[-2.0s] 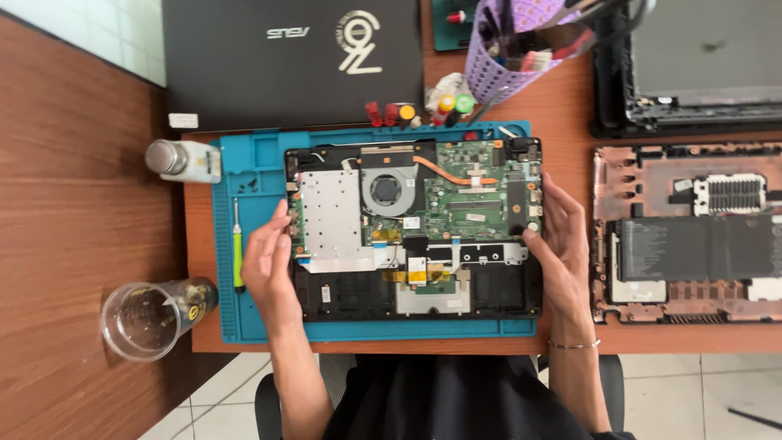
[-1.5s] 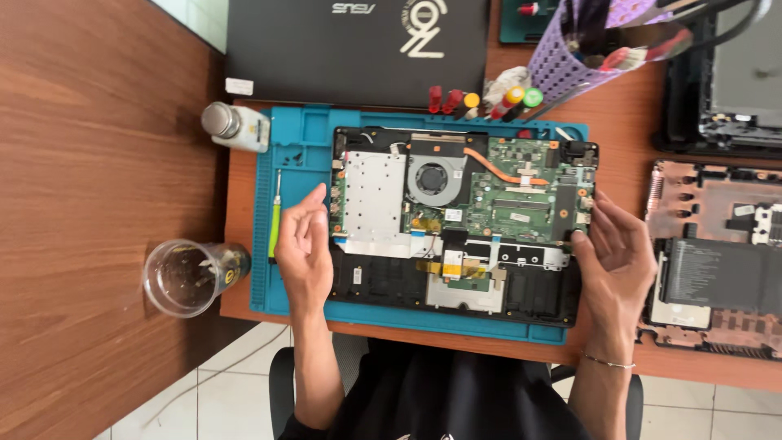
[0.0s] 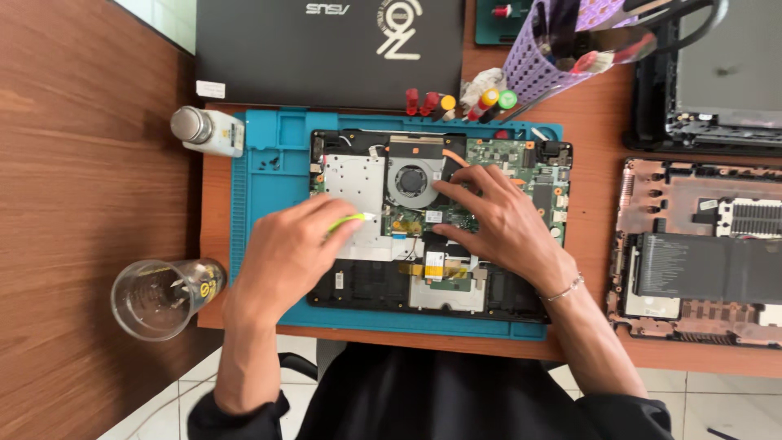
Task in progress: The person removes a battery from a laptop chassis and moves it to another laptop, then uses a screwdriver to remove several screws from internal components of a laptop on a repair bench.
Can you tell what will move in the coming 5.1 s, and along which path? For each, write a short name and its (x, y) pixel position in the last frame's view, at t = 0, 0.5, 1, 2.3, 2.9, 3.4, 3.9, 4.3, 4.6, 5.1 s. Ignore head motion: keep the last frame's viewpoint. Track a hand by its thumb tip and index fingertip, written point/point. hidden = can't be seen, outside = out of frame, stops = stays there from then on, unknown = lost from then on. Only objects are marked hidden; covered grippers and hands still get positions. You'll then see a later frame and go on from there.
green-handled screwdriver: (354, 218) (417, 196) hidden hidden hidden hidden hidden hidden hidden hidden
left hand: (359, 224)/(353, 215) (415, 202)/(404, 200) (421, 204)/(417, 199) (434, 206)/(439, 193) (451, 204)/(433, 208) (446, 205)/(446, 193) (433, 208)/(442, 186) (462, 198)/(447, 198) (443, 200)/(439, 192) (452, 200)/(442, 194)
right hand: (439, 230)/(436, 183) (437, 228)/(437, 182) (437, 227)/(437, 183) (441, 228)/(448, 194) stops

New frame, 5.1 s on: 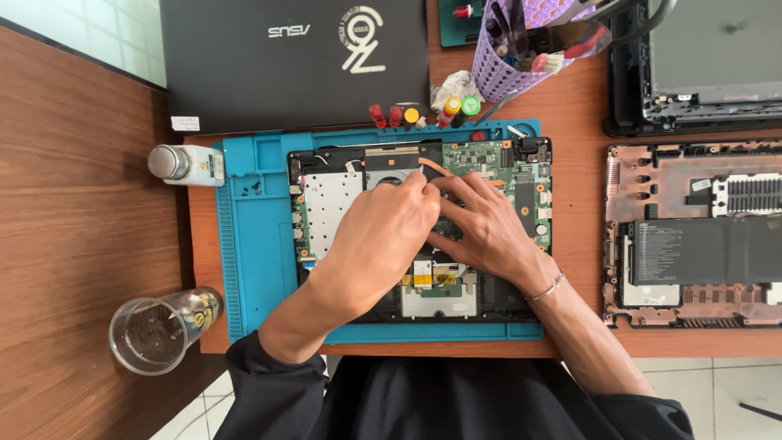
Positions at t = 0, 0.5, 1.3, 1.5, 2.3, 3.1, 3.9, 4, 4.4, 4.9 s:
left hand: (427, 210)/(418, 205) (417, 222)/(419, 210) (416, 204)/(410, 196) (403, 226)/(411, 208) (403, 222)/(408, 207) (395, 231)/(401, 208) (400, 221)/(402, 206) (394, 227)/(402, 203) (401, 220)/(401, 207) (394, 227)/(397, 203)

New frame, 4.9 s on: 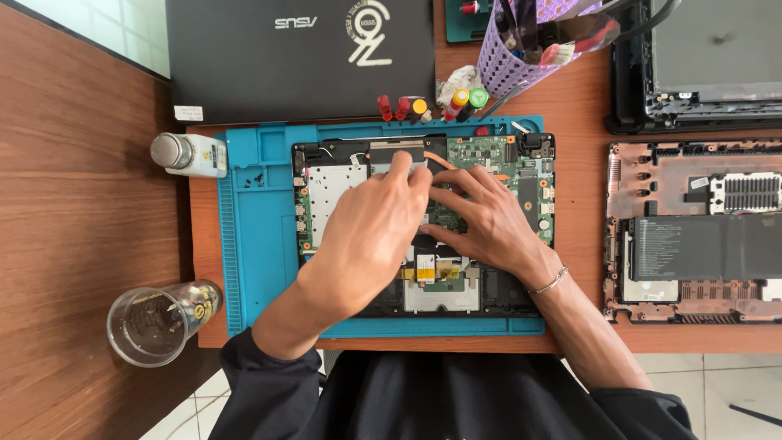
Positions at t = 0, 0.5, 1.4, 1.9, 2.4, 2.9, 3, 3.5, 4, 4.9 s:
green-handled screwdriver: hidden (409, 209) (253, 242) (244, 213) (246, 211) (239, 213) (250, 214) (274, 238) (333, 230) (335, 220)
left hand: (400, 217)/(403, 193) (409, 210)/(392, 208) (253, 252)/(243, 246) (245, 220)/(238, 212) (247, 219)/(239, 211) (238, 224)/(237, 216) (249, 226)/(251, 229) (287, 239)/(285, 243) (329, 241)/(332, 228) (337, 225)/(331, 213)
right hand: (427, 231)/(426, 192) (426, 230)/(422, 188) (347, 231)/(330, 202) (294, 175)/(265, 161) (311, 166)/(275, 163) (301, 177)/(273, 161) (301, 189)/(295, 174) (415, 220)/(415, 200) (433, 237)/(434, 209) (417, 221)/(416, 183)

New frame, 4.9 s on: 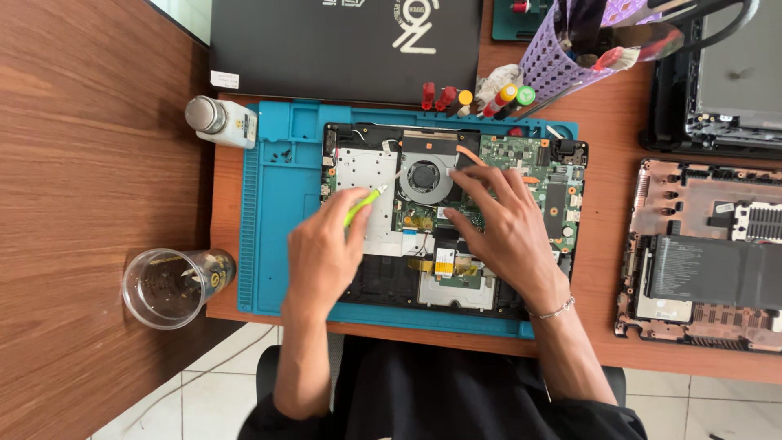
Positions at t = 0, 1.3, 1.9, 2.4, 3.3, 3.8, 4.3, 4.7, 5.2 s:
left hand: (370, 206)/(364, 193) (379, 164)/(392, 145) (412, 151)/(408, 143) (405, 143)/(404, 140) (391, 165)/(398, 132) (394, 162)/(405, 133) (387, 160)/(396, 140) (387, 161)/(396, 140) (397, 147)/(393, 145)
right hand: (449, 212)/(454, 173) (421, 197)/(429, 141) stops

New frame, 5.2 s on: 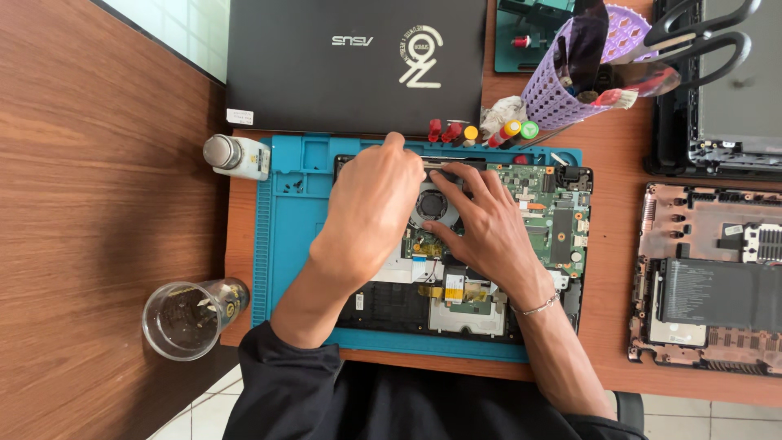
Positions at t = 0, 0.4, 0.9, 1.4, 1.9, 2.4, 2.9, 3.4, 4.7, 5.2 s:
left hand: (404, 178)/(400, 177) (390, 189)/(398, 171) (391, 186)/(390, 181) (392, 184)/(398, 165) (410, 172)/(394, 176) (393, 180)/(391, 178) (393, 180)/(389, 177) (410, 180)/(393, 176) (347, 208)/(338, 204) (351, 207)/(343, 202)
right hand: (428, 228)/(435, 175) (427, 228)/(434, 174) (427, 228)/(434, 174) (426, 228)/(435, 175) (427, 229)/(434, 175) (426, 228)/(434, 176) (426, 229)/(434, 177) (425, 229)/(433, 178) (411, 193)/(419, 190) (418, 191)/(416, 185)

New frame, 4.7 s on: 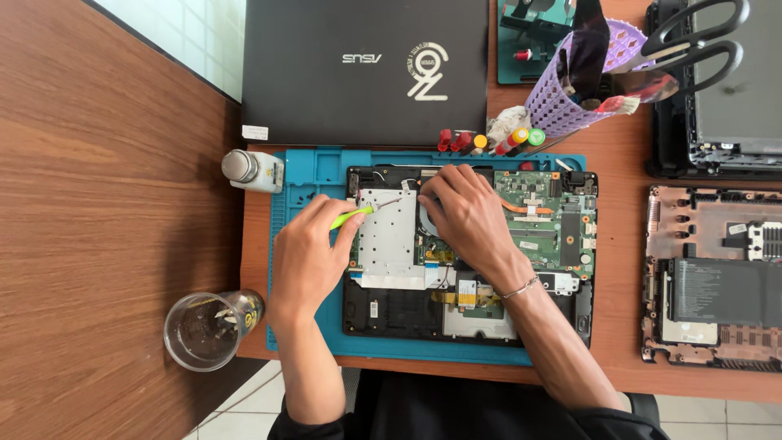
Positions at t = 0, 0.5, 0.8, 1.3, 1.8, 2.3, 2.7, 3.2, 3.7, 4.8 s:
green-handled screwdriver: (358, 213) (361, 212) (365, 211) (364, 212) (361, 213) (361, 215) (361, 215) (369, 215) (381, 211) (294, 211)
left hand: (361, 216)/(352, 212) (365, 215)/(357, 210) (368, 213)/(359, 208) (366, 216)/(357, 211) (364, 216)/(356, 211) (366, 217)/(357, 212) (364, 219)/(354, 214) (372, 220)/(363, 217) (384, 215)/(375, 212) (295, 212)/(289, 210)
right hand: (422, 200)/(430, 196) (428, 198)/(426, 192) (420, 200)/(427, 195) (427, 196)/(425, 190) (432, 198)/(425, 191) (427, 198)/(426, 194) (429, 196)/(426, 194) (434, 197)/(428, 194) (447, 195)/(436, 183) (338, 184)/(328, 170)

